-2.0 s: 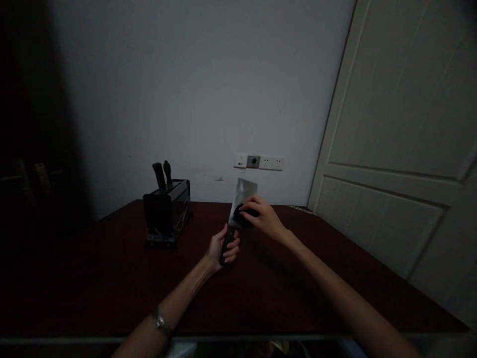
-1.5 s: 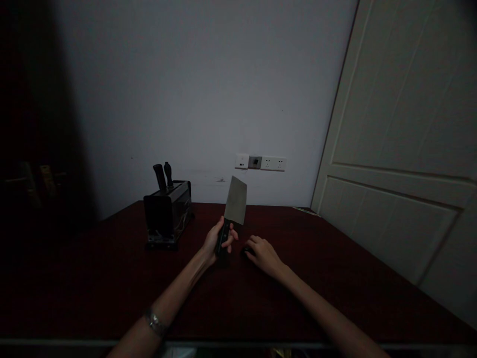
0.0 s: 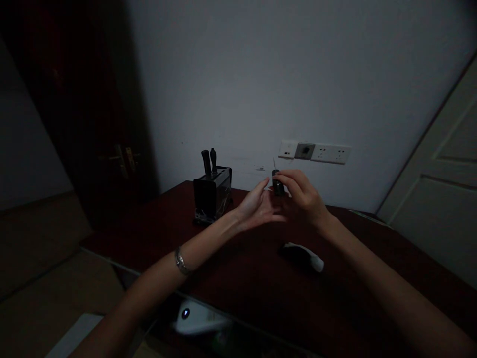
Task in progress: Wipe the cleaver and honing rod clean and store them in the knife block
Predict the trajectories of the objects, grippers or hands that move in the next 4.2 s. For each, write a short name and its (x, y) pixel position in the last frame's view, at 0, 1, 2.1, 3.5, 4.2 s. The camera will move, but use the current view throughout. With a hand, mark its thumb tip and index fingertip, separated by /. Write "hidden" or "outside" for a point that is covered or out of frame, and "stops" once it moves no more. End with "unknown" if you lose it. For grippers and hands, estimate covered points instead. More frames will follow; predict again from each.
steel cleaver with black handle: (277, 179) (217, 125) (214, 135) (215, 158) (216, 159)
left hand: (269, 179)/(288, 191) (228, 268)/(232, 247) (225, 273)/(232, 251) (226, 268)/(233, 252) (228, 260)/(231, 241)
right hand: (281, 190)/(269, 179) (213, 88)/(218, 93) (209, 102)/(214, 107) (211, 156)/(218, 156) (211, 159)/(218, 159)

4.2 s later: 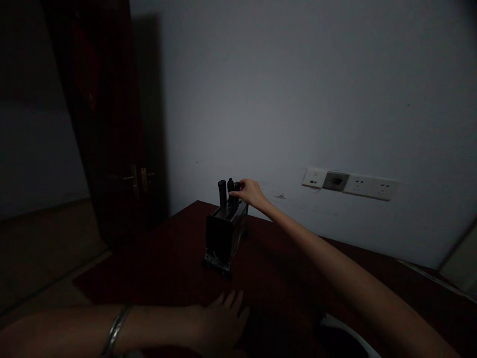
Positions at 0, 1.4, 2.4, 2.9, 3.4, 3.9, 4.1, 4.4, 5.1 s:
black and white cloth: (345, 337) (345, 337) (345, 337) (345, 337) (345, 337) (345, 337) (345, 337) (345, 337) (335, 299)
honing rod with black handle: (230, 186) (231, 189) (239, 151) (285, 130) (330, 212) (335, 251) (339, 256) (357, 275) (362, 293)
left hand: outside/(251, 312) (231, 189)/(235, 189) (248, 122)/(244, 116) (298, 80)/(287, 73) (336, 208)/(338, 189) (333, 286)/(347, 281) (334, 316)/(353, 309) (320, 312)/(321, 309) (335, 304)/(329, 297)
right hand: (230, 192)/(237, 192) (332, 252)/(324, 241) (367, 259)/(357, 251) (327, 228)/(316, 233) (332, 218)/(311, 222) (335, 243)/(327, 246) (342, 252)/(338, 256) (360, 276)/(354, 280) (376, 309)/(357, 305)

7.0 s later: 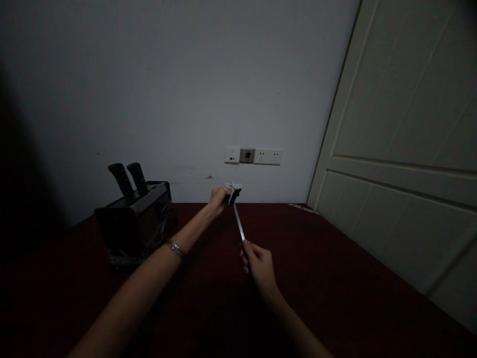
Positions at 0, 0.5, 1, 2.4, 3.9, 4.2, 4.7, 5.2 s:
black and white cloth: (233, 192) (240, 223) (244, 237) (234, 227) (219, 201) (205, 199) (206, 217) (231, 248)
honing rod with black handle: (242, 235) (244, 231) (241, 231) (241, 233) (235, 242) (230, 242) stops
left hand: (231, 190)/(231, 189) (238, 226)/(241, 221) (248, 242)/(250, 236) (236, 230)/(239, 227) (220, 198)/(218, 195) (207, 196)/(204, 194) (211, 218)/(211, 215) (233, 252)/(238, 247)
right hand: (244, 241)/(241, 257) (247, 237)/(243, 251) (246, 241)/(244, 259) (241, 243)/(243, 246) (237, 245)/(237, 262) (231, 252)/(235, 258) (239, 246)/(237, 262) (234, 253)/(240, 257)

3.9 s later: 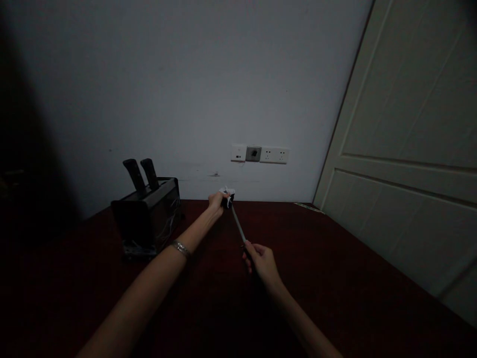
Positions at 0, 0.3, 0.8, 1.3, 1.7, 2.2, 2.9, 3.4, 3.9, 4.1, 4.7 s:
black and white cloth: (227, 197) (213, 194) (216, 212) (242, 241) (244, 240) (235, 199) (251, 234) (249, 236) (232, 191) (231, 187) (256, 232)
honing rod with black handle: (243, 237) (238, 237) (240, 238) (238, 238) (241, 238) (242, 241) (248, 228) (246, 234) (244, 237) (245, 236) (250, 229)
left hand: (227, 195)/(226, 192) (215, 192)/(212, 190) (219, 214)/(219, 210) (241, 246)/(246, 242) (250, 239)/(250, 237) (239, 193)/(236, 194) (249, 242)/(254, 235) (253, 237)/(254, 234) (234, 191)/(233, 190) (233, 184)/(233, 183) (252, 241)/(257, 232)
right hand: (246, 240)/(245, 256) (240, 246)/(243, 252) (247, 240)/(244, 256) (242, 247)/(248, 252) (244, 246)/(250, 253) (246, 245)/(250, 254) (250, 241)/(255, 247) (249, 242)/(254, 250) (247, 241)/(250, 249) (250, 240)/(252, 249) (256, 239)/(254, 249)

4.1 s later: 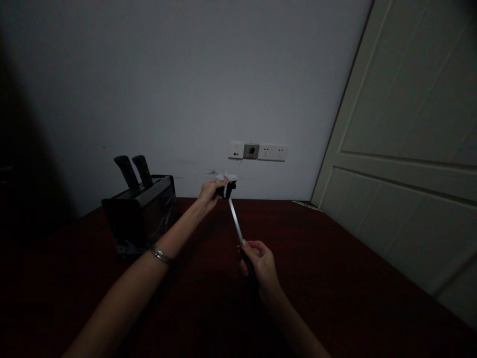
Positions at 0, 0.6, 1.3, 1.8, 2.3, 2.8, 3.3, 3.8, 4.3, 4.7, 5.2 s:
black and white cloth: (227, 185) (250, 231) (237, 200) (224, 174) (201, 170) (227, 220) (233, 228) (241, 233) (241, 230) (220, 207) (236, 229)
honing rod with black handle: (240, 236) (244, 228) (243, 232) (237, 234) (232, 214) (233, 210) (233, 207) (241, 206) (239, 205) (245, 205) (236, 207)
left hand: (228, 182)/(228, 181) (246, 240)/(252, 231) (242, 198)/(242, 198) (226, 171)/(225, 169) (202, 167)/(202, 166) (229, 225)/(232, 218) (231, 234)/(238, 225) (234, 242)/(243, 228) (230, 237)/(242, 225) (220, 214)/(220, 207) (231, 235)/(238, 223)
right hand: (244, 240)/(247, 248) (250, 239)/(249, 249) (248, 239)/(245, 248) (244, 242)/(229, 252) (232, 241)/(227, 227) unknown

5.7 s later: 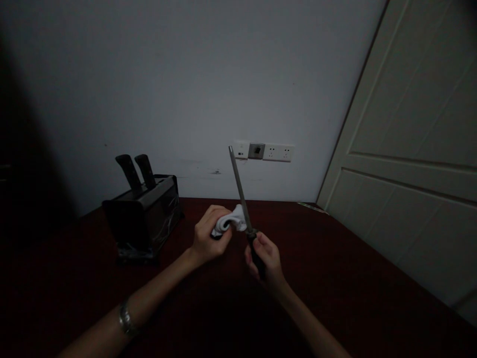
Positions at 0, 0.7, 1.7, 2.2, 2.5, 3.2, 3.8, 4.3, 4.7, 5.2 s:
black and white cloth: (230, 221) (244, 239) (235, 242) (249, 242) (235, 234) (254, 248) (233, 227) (236, 241) (245, 232) (228, 232)
honing rod with black handle: (247, 215) (246, 215) (258, 217) (246, 216) (249, 216) (245, 216) (253, 215) (254, 216) (249, 215) (247, 216)
left hand: (231, 227)/(234, 218) (240, 244)/(248, 235) (233, 239)/(237, 237) (246, 251)/(254, 238) (238, 237)/(242, 231) (248, 261)/(255, 243) (232, 233)/(236, 223) (238, 243)/(245, 239) (244, 239)/(248, 228) (229, 235)/(235, 230)
right hand: (254, 239)/(252, 246) (256, 240)/(250, 252) (262, 237)/(252, 255) (246, 249)/(249, 249) (250, 247)/(244, 250) (250, 252)/(250, 253) (259, 242)/(246, 256) (262, 243)/(247, 262) (259, 245)/(249, 269) (258, 243)/(246, 260)

